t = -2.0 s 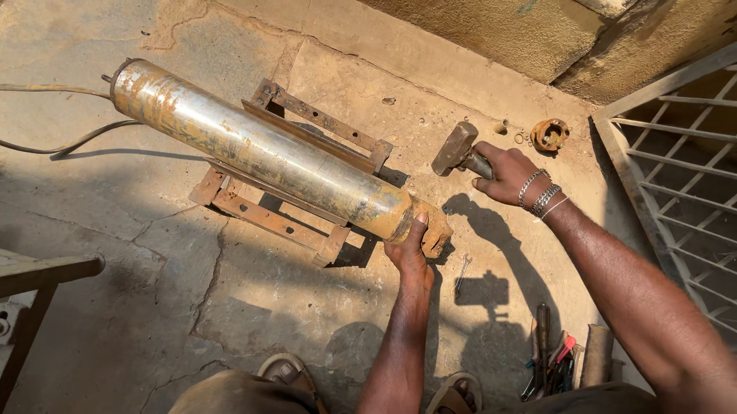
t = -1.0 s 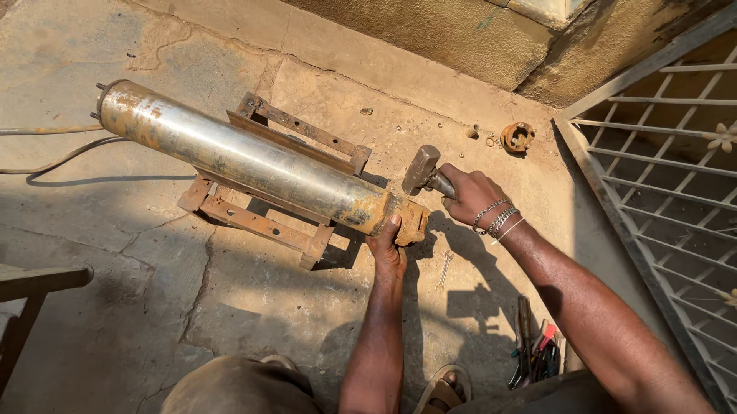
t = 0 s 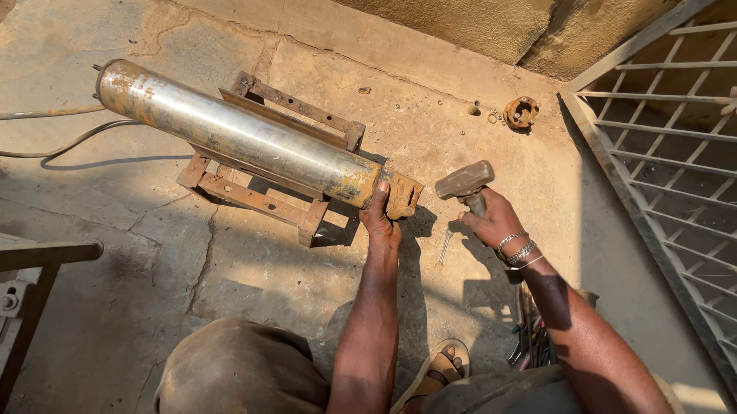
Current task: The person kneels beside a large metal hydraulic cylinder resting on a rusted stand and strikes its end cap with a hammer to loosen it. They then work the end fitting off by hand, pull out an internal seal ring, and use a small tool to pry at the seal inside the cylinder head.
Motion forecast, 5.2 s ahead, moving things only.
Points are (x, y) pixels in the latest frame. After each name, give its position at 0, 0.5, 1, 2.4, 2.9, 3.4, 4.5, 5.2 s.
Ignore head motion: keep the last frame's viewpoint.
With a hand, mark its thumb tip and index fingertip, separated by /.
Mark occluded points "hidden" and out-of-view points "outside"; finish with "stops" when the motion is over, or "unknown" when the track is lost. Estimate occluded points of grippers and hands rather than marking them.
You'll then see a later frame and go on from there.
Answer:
short-handled sledge hammer: (474, 198) (500, 210) (444, 220) (451, 239) (471, 277) (477, 214) (479, 153) (459, 182)
left hand: (382, 175)/(372, 164) (381, 182)/(365, 167) (378, 183)/(375, 163) (373, 187)/(382, 164) (373, 185)/(379, 162) (371, 194)/(364, 176) (366, 191)/(361, 183) (365, 188)/(368, 176)
right hand: (458, 218)/(465, 199) (465, 207)/(477, 202) (444, 225)/(455, 215) (447, 242)/(450, 225) (441, 253)/(448, 243) (462, 229)/(464, 211) (454, 162)/(465, 153) (446, 199)/(449, 175)

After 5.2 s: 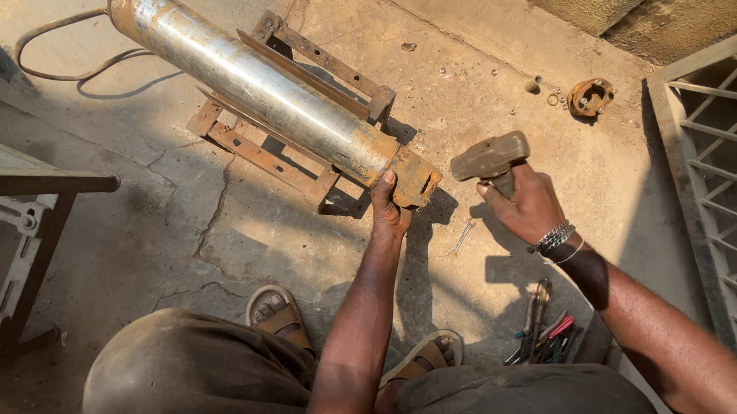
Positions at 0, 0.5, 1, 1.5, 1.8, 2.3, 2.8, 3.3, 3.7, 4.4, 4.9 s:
short-handled sledge hammer: (499, 175) (539, 184) (461, 207) (473, 224) (477, 225) (449, 222) (435, 224) (445, 228) (458, 239) (519, 128) (525, 84)
large steel cylinder with cable: (256, 87) (254, 88) (249, 86) (250, 90) (252, 84) (260, 82) (260, 82) (260, 82) (260, 82) (280, 79) (273, 86)
rusty cylinder end cap: (415, 178) (415, 177) (416, 174) (415, 175) (414, 173) (411, 168) (411, 168) (411, 168) (411, 168) (432, 166) (431, 176)
left hand: (389, 164)/(398, 149) (386, 164)/(405, 142) (384, 168)/(411, 137) (382, 168)/(412, 134) (380, 165)/(392, 150) (315, 186)/(294, 149) (160, 275)/(161, 251) (179, 254)/(182, 239) (126, 183)/(125, 126) (437, 149)/(395, 164) (432, 169)/(410, 150)
right hand: (478, 192)/(488, 165) (506, 175)/(513, 174) (470, 220)/(477, 197) (475, 228)/(467, 207) (477, 235)/(483, 224) (448, 223)/(447, 214) (448, 236)/(452, 227) (454, 250)/(456, 239) (466, 262)/(469, 250) (493, 132)/(511, 137) (493, 102)/(506, 97)

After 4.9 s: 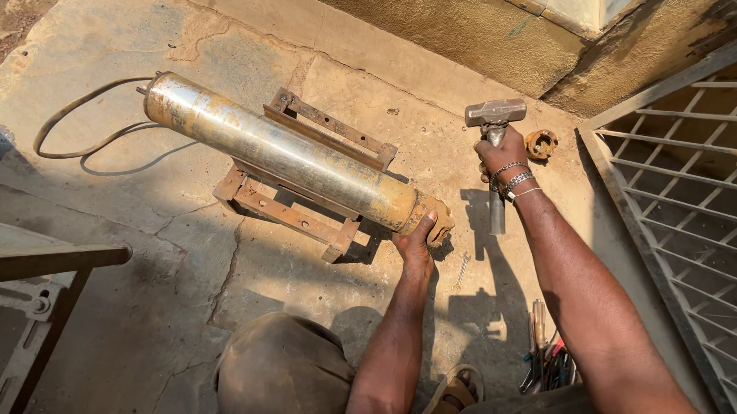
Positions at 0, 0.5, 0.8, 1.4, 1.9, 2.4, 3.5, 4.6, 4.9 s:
short-handled sledge hammer: (495, 140) (451, 181) (476, 164) (485, 154) (478, 165) (462, 174) (460, 178) (451, 186) (524, 189)
left hand: (432, 214)/(406, 199) (433, 207)/(397, 214) (429, 211)/(402, 203) (428, 205)/(400, 202) (422, 216)/(396, 206) (422, 223)/(408, 203) (428, 208)/(398, 206) (420, 221)/(411, 198) (419, 207)/(396, 198)
right hand: (472, 156)/(481, 151) (464, 179)/(467, 162) (467, 167)/(478, 153) (469, 176)/(478, 151) (468, 165)/(480, 145) (468, 189)/(465, 161) (472, 192)/(469, 170) (461, 205)/(460, 179) (501, 198)/(511, 186)

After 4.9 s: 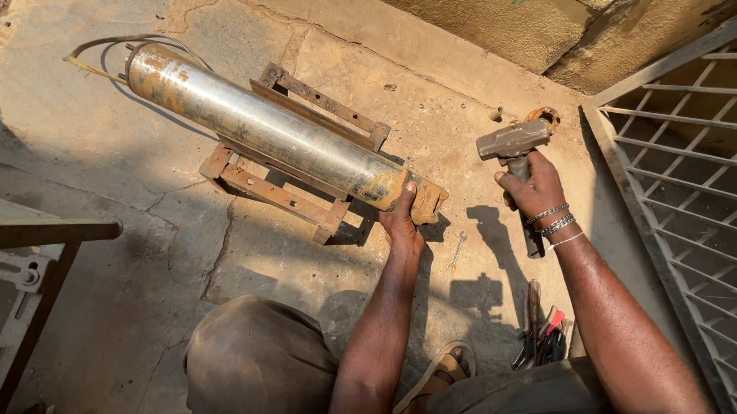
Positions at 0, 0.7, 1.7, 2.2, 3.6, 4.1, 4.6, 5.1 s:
short-handled sledge hammer: (519, 167) (474, 225) (468, 246) (475, 248) stops
left hand: (412, 185)/(390, 177) (409, 192)/(399, 176) (405, 209)/(350, 207) (356, 186)/(383, 164) (378, 222)/(398, 166) (376, 221)/(397, 164) (376, 219)/(390, 169) (379, 217)/(396, 166)
right hand: (496, 176)/(507, 163) (477, 242)/(478, 216) (458, 255)/(464, 245) (445, 197)/(443, 197) (366, 256)/(380, 229) (389, 245)/(396, 233) (398, 207)/(393, 195) (404, 189)/(388, 187)

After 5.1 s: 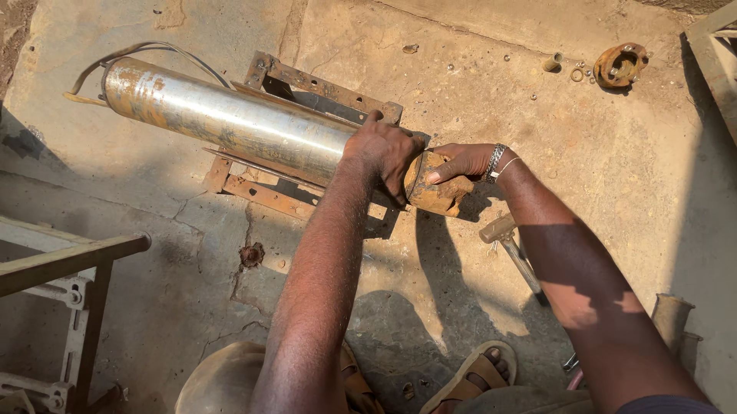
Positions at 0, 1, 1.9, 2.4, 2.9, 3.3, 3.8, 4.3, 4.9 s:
right hand: (425, 176)/(412, 168) (416, 196)/(418, 158) (411, 197)/(396, 148) (404, 207)/(423, 135) (419, 210)/(429, 133) (419, 198)/(432, 132) (428, 215)/(444, 147) (428, 218)/(441, 154) (416, 198)/(421, 155)

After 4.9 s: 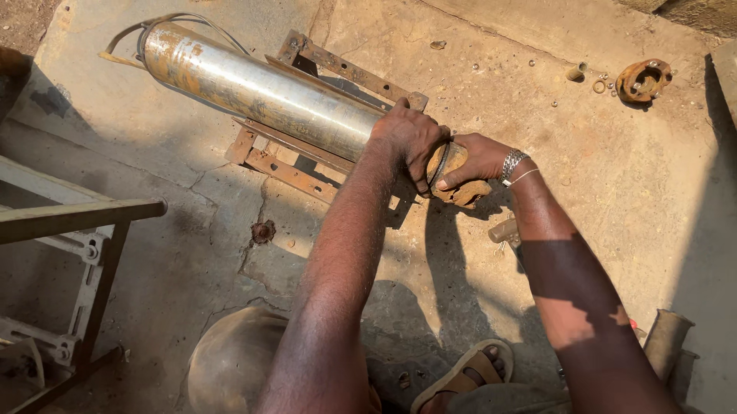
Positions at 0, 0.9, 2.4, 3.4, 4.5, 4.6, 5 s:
right hand: (435, 192)/(441, 152) (430, 200)/(449, 151) (433, 213)/(455, 170) (433, 200)/(445, 157) (435, 206)/(454, 154) (437, 212)/(458, 157) (439, 189)/(435, 174)

